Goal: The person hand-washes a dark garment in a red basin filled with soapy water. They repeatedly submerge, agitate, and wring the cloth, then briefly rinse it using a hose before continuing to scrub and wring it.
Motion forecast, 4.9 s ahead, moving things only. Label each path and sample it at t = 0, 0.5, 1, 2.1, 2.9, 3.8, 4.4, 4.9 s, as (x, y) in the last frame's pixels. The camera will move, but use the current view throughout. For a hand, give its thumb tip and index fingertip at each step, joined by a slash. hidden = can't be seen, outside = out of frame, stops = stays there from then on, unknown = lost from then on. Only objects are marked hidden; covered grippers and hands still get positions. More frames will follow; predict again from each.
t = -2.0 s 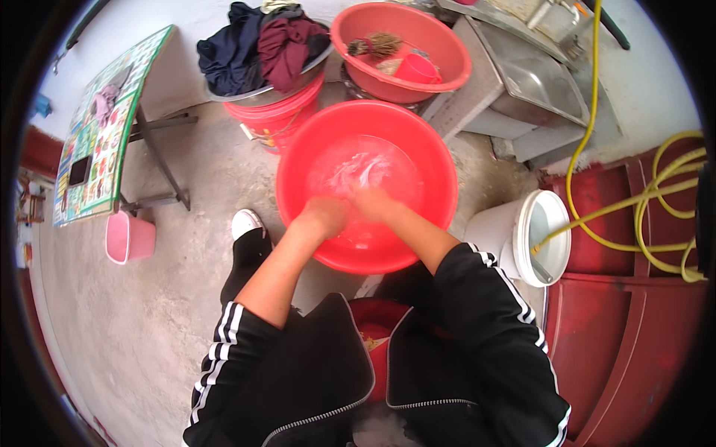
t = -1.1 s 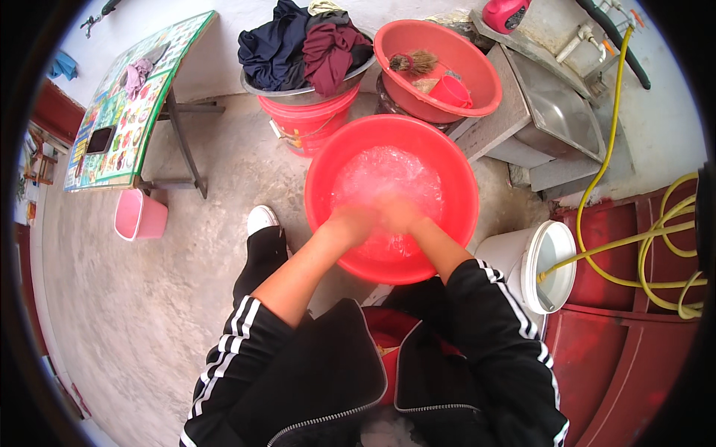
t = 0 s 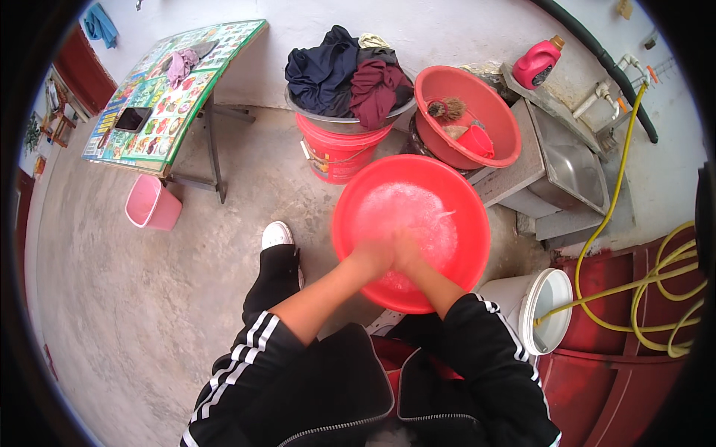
dark maroon garment: (377, 89) (377, 89) (377, 89) (377, 89) (377, 89) (372, 83) outside (422, 201)
left hand: (383, 262)/(383, 261) (375, 278)/(372, 271) (369, 271)/(369, 269) (378, 254)/(375, 245) (393, 232)/(389, 210) (351, 77)/(355, 72) outside (396, 152)/(408, 136)
right hand: (389, 246)/(391, 232) (389, 239)/(395, 228) (389, 243)/(386, 230) (410, 235)/(409, 232) (408, 234)/(413, 225) (407, 239)/(402, 235) (401, 232)/(399, 221) (476, 194)/(450, 186)

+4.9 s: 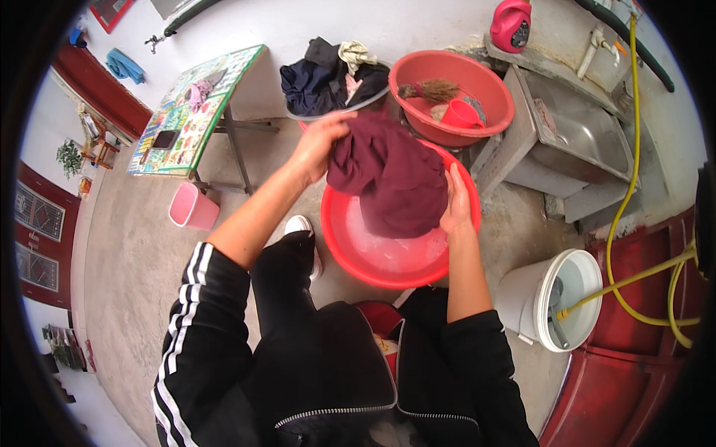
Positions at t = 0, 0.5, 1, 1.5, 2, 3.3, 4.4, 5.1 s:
dark maroon garment: (389, 174) (396, 210) (389, 204) (404, 200) (396, 208) (407, 198) (404, 193) (384, 164)
left hand: (347, 132)/(359, 117) (390, 177)/(398, 183) (368, 169)/(391, 174) (374, 188)/(377, 181) (389, 218)/(381, 211) (376, 209)/(399, 193) (336, 181)/(345, 179) (367, 104)/(385, 105)
right hand: (455, 165)/(432, 162) (432, 171)/(404, 174) (399, 194)/(405, 191) (445, 186)/(462, 184) (402, 207)/(418, 198) (432, 187)/(420, 182) (484, 196)/(473, 189) (412, 194)/(424, 170)

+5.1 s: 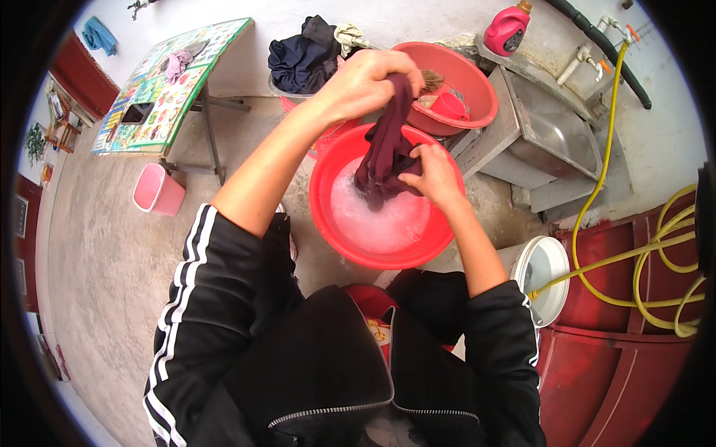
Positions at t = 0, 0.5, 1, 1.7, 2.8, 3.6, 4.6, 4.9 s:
dark maroon garment: (387, 148) (387, 170) (390, 122) (395, 155) (380, 213) (416, 128) (383, 194) (382, 212)
left hand: (390, 87)/(408, 90) (335, 119)/(347, 113) (326, 49)/(321, 46) (352, 108)/(361, 101) (371, 186)/(355, 169) (408, 88)/(425, 72) (367, 233)/(370, 219) (377, 204)/(375, 201)
right hand: (404, 178)/(417, 156) (453, 165)/(444, 153) (504, 91)/(492, 79) (479, 124)/(465, 118) (404, 178)/(419, 173) (454, 90)/(451, 77) (389, 238)/(384, 222) (403, 207)/(406, 202)

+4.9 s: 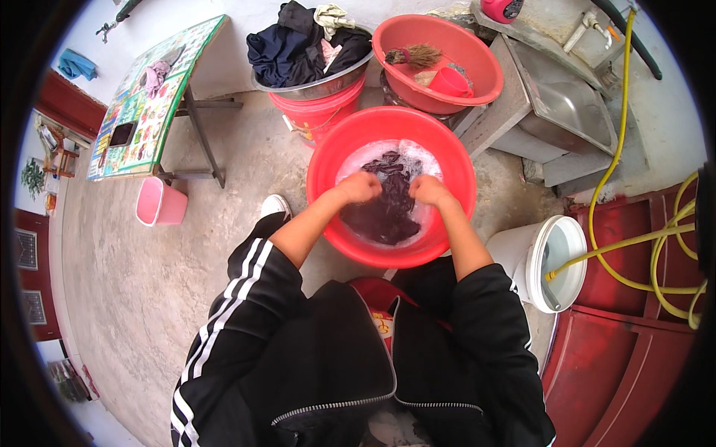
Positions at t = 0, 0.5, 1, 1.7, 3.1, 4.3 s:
left hand: (381, 195)/(379, 191) (368, 151)/(384, 161) (370, 163)/(387, 168) (371, 219)/(376, 205) (375, 159)/(390, 166) (373, 187)/(371, 179)
right hand: (409, 194)/(412, 188) (372, 179)/(378, 169) (389, 159)/(399, 158) (411, 200)/(410, 194) (383, 162)/(393, 157) (405, 194)/(408, 187)

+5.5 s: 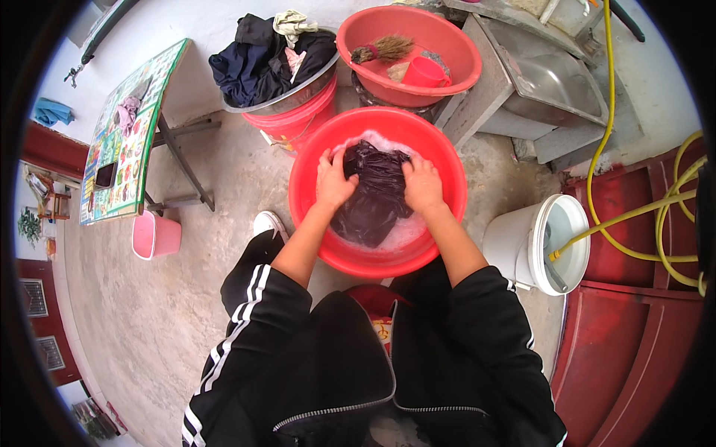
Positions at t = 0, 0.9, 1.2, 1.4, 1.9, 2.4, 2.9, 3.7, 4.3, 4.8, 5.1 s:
dark maroon garment: (374, 194) (361, 211) (354, 185) (369, 203) (377, 192) (375, 202) (366, 208) (377, 202) (372, 205) (373, 215) (382, 207)
left hand: (357, 177)/(346, 150) (340, 160)/(364, 174) (344, 163)/(368, 166) (362, 178)/(375, 178) (347, 177)/(334, 150) (357, 205)/(354, 186) (348, 163)/(368, 172) (349, 167)/(351, 161) (370, 200)/(363, 161) (370, 201)/(357, 185) (369, 212)/(351, 209)
right hand: (412, 187)/(410, 170) (349, 186)/(354, 174) (328, 197)/(338, 181) (377, 167)/(392, 162) (410, 179)/(411, 169) (394, 209)/(401, 203) (353, 178)/(362, 168) (406, 168)/(418, 159) (370, 188)/(377, 159) (373, 190)/(374, 165) (406, 169)/(415, 153)

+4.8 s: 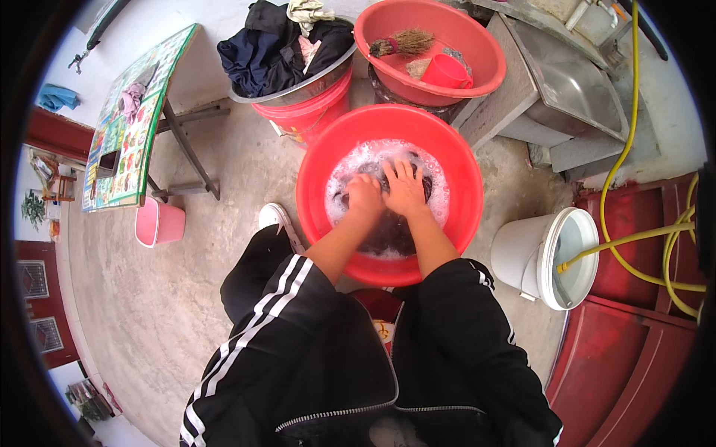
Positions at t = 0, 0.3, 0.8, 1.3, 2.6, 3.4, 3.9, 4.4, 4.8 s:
dark maroon garment: (385, 215) (395, 208) (393, 208) (384, 198) (382, 203) (383, 191) (379, 207) (367, 217) (381, 196)
left hand: (383, 199)/(370, 182) (381, 212)/(362, 207) (350, 158)/(370, 160) (366, 159)/(363, 153) (365, 154)/(377, 158) (395, 206)/(400, 189) (369, 160)/(378, 173) (353, 164)/(371, 165) (360, 167)/(355, 160)
right hand: (386, 189)/(389, 163) (422, 170)/(433, 154) (333, 193)/(343, 192) (404, 156)/(414, 154) (398, 155)/(405, 160) (396, 224)/(401, 230) (376, 172)/(386, 162) (349, 181)/(359, 179) (411, 167)/(422, 159)

